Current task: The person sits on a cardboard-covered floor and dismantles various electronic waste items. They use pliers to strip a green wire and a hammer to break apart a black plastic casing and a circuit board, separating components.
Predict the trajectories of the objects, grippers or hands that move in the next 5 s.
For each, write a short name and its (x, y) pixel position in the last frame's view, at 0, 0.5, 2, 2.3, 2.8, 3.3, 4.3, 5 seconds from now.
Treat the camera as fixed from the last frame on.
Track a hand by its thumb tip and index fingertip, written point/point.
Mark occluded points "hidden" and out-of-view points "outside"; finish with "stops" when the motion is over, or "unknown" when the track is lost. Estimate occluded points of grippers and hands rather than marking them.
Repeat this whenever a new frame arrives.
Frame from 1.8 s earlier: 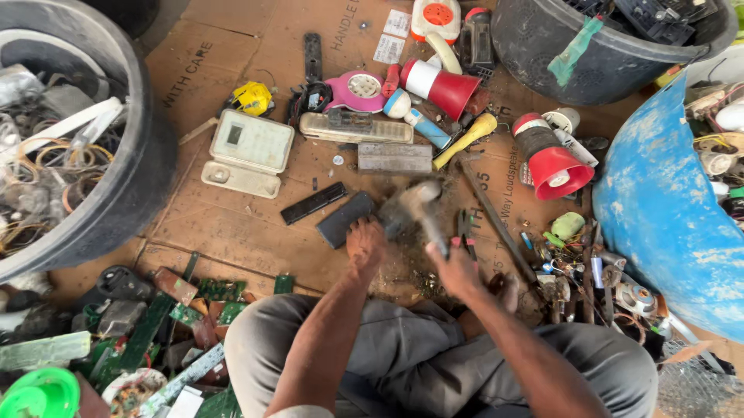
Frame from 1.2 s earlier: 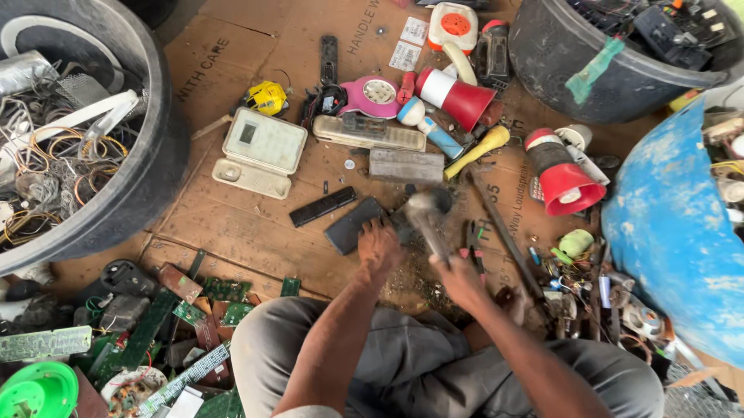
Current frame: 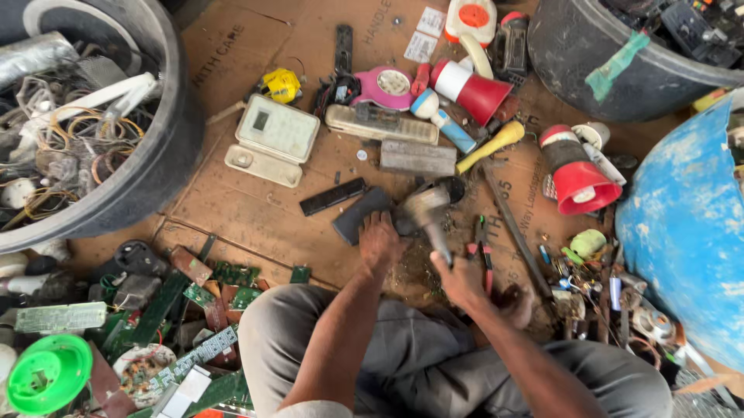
metal hammer: (434, 226) (498, 224) (457, 216) (493, 247) (517, 241) (546, 247) (481, 200) (530, 180)
black plastic device casing: (409, 216) (426, 207) (414, 210) (425, 210) (427, 201) (423, 200) (422, 216) (433, 216)
flat dark grey rectangular device: (360, 215) (360, 215) (360, 215) (361, 215) (351, 228) stops
left hand: (413, 241)/(385, 212) (412, 243)/(388, 213) (414, 240)/(388, 213) (416, 246)/(387, 218) (421, 230)/(427, 227) (416, 230)/(407, 192) (417, 236)/(398, 216) (416, 216)/(387, 226)
right hand: (441, 256)/(448, 266) (448, 257)/(450, 252) (448, 249)/(453, 265) (463, 260)/(459, 281) (447, 261)/(447, 278) (446, 258)/(446, 276) (449, 242)/(462, 249) (487, 236)/(486, 250)

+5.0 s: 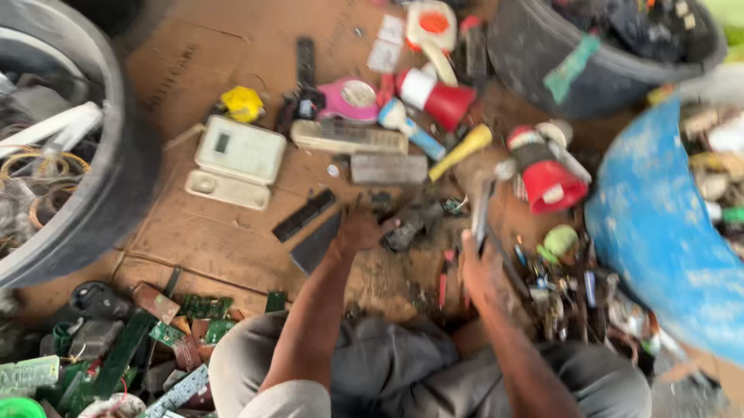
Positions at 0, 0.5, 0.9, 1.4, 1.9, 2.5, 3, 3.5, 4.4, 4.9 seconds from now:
metal hammer: (480, 206) (518, 201) (455, 290) (524, 342) stops
black plastic device casing: (412, 224) (409, 216) (373, 208) (420, 236) (397, 233) (383, 216) (394, 214) (395, 221) (415, 229) (418, 233)
light blue cylindrical battery: hidden hidden hidden (412, 252) hidden hidden hidden (397, 230) hidden hidden
left hand: (394, 227)/(368, 239) (408, 233)/(383, 216) (370, 210)/(367, 198) (410, 269)/(411, 233) (419, 245)/(387, 202) (399, 224)/(373, 200) (395, 219)/(377, 208) (386, 212)/(369, 209) (411, 224)/(397, 219) (428, 242)/(410, 235)
right hand: (465, 243)/(465, 255) (471, 240)/(467, 250) (411, 273)/(413, 281) (414, 270)/(418, 244) (413, 265)/(425, 233) (433, 254)/(443, 228) (429, 257)/(430, 243) (421, 256)/(437, 247) (429, 256)/(433, 249) (434, 270)/(437, 256)

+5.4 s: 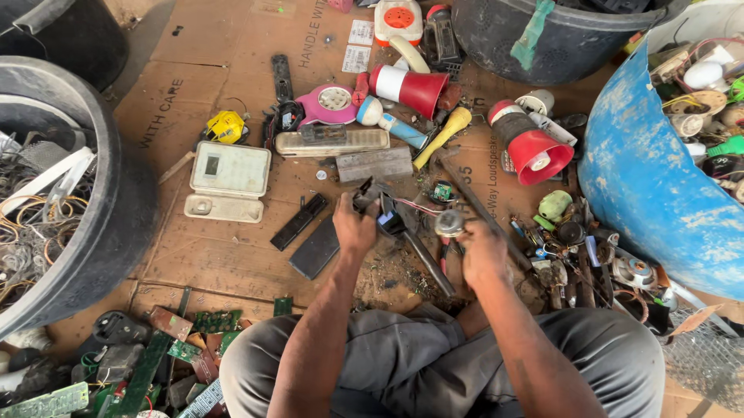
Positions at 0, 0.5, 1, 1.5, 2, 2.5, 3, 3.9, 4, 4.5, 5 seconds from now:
black plastic device casing: (379, 207) (338, 190) (383, 212) (421, 211) (422, 220) (420, 227) (400, 241) (391, 227) (392, 227) (385, 226) (394, 230)
small round speaker with wires: (450, 223) (620, 200) (578, 228) stops
light blue cylindrical battery: (385, 217) (344, 191) (386, 219) (417, 225) (417, 238) (428, 241) (405, 248) (413, 252) (414, 251) (406, 244) hidden
left hand: (375, 203)/(359, 200) (316, 183)/(322, 194) (356, 196)/(360, 188) (414, 228)/(406, 203) (407, 244)/(398, 228) (384, 242)/(394, 219) (397, 204)/(392, 201) (408, 217)/(401, 211) (406, 215)/(400, 212) (382, 203)/(376, 204) (412, 218)/(389, 207)
right hand: (471, 231)/(469, 227) (589, 209)/(582, 211) (440, 219)/(434, 217) (429, 230)/(428, 221) (429, 257)/(454, 218) (450, 245)/(442, 217) (416, 257)/(414, 249) (409, 257)/(413, 247) (412, 256)/(418, 247) (403, 254)/(417, 244) (416, 263)/(426, 244)

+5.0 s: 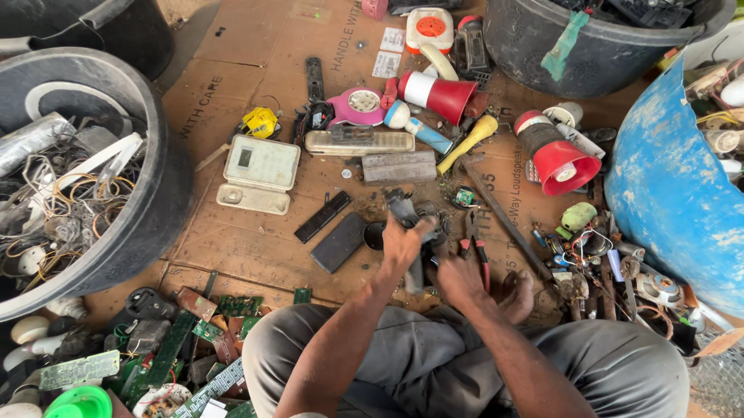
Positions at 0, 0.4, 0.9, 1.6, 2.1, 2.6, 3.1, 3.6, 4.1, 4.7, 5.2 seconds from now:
black plastic device casing: (413, 232) (413, 217) (368, 195) (396, 216) (423, 215) (376, 222) (448, 261) (502, 207) hidden hidden hidden
small green circuit board assembly: (463, 197) (463, 197) (463, 197) (463, 197) (463, 197) (463, 197) (463, 197) (463, 197) (463, 197) (448, 196) (431, 234)
light blue cylindrical battery: hidden hidden hidden (582, 231) (634, 236) stops
left hand: (432, 221)/(409, 210) (433, 226)/(408, 218) (381, 208)/(350, 199) (400, 202)/(397, 199) (425, 232)/(403, 195) (374, 212)/(376, 211) (443, 246)/(451, 249) (365, 244)/(342, 213) (375, 229)/(364, 218) (400, 224)/(396, 219) (424, 238)/(417, 226)
right hand: (433, 267)/(443, 249) (432, 257)/(443, 253) (408, 295)/(415, 287) (586, 246)/(596, 225) (476, 285)/(482, 261) (483, 296)/(487, 274) (475, 278)/(462, 273) (529, 199)/(513, 201) (476, 213)/(479, 203) (452, 198)/(455, 188) (431, 245)/(441, 226)

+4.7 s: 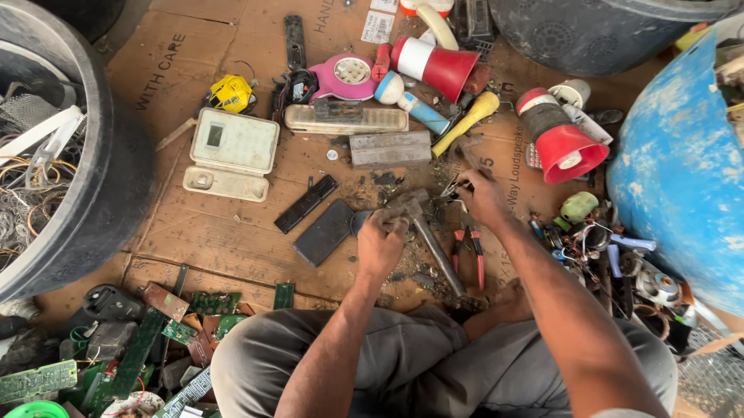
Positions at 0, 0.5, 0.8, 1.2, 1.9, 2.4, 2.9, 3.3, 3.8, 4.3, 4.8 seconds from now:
small green circuit board assembly: (453, 189) (439, 246) (447, 262) (439, 266) (422, 278) (431, 269) (425, 269) (408, 260) (396, 253) (421, 255) (426, 270)
left hand: (400, 222)/(395, 215) (429, 244)/(420, 229) (438, 258)/(428, 240) (422, 242)/(419, 235) (415, 234)/(426, 251) (418, 229)/(422, 236) (413, 230)/(411, 244) (415, 226)/(410, 247) (391, 215)/(392, 222) (418, 243)/(419, 243) (427, 259)/(421, 255)
right hand: (456, 190)/(460, 179) (435, 250)/(447, 229) (438, 257)/(456, 242) (428, 264)/(445, 258) (435, 281)/(434, 263) (428, 274)/(434, 251) (427, 277)/(435, 269) (418, 318)/(425, 311) (453, 256)/(457, 238) (426, 253)/(417, 253) (435, 255)/(425, 245)

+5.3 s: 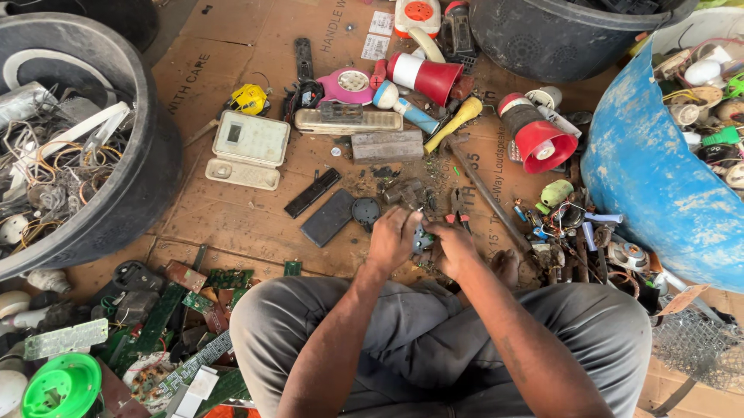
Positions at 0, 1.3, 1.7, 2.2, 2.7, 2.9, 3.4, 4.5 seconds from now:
metal hammer: (410, 197) (411, 182) (416, 146) (391, 152) (387, 152) (384, 129) (385, 111) (387, 93)
small green circuit board assembly: (421, 238) (371, 188) (382, 188) (376, 192) (381, 191) (381, 192) (392, 184) (401, 189)
left hand: (418, 213)/(412, 219) (365, 189)/(361, 184) (376, 192)/(373, 191) (376, 196)/(370, 202) (378, 201)/(369, 207) (376, 199)/(369, 205) (380, 199)/(369, 196) (392, 203)/(387, 189)
right hand: (428, 221)/(422, 225) (414, 241)/(419, 238) (427, 227)/(437, 210) (418, 233)/(423, 205) (421, 229)/(424, 202) (417, 217)/(425, 192) (421, 206)/(431, 184) (427, 201)/(436, 175)

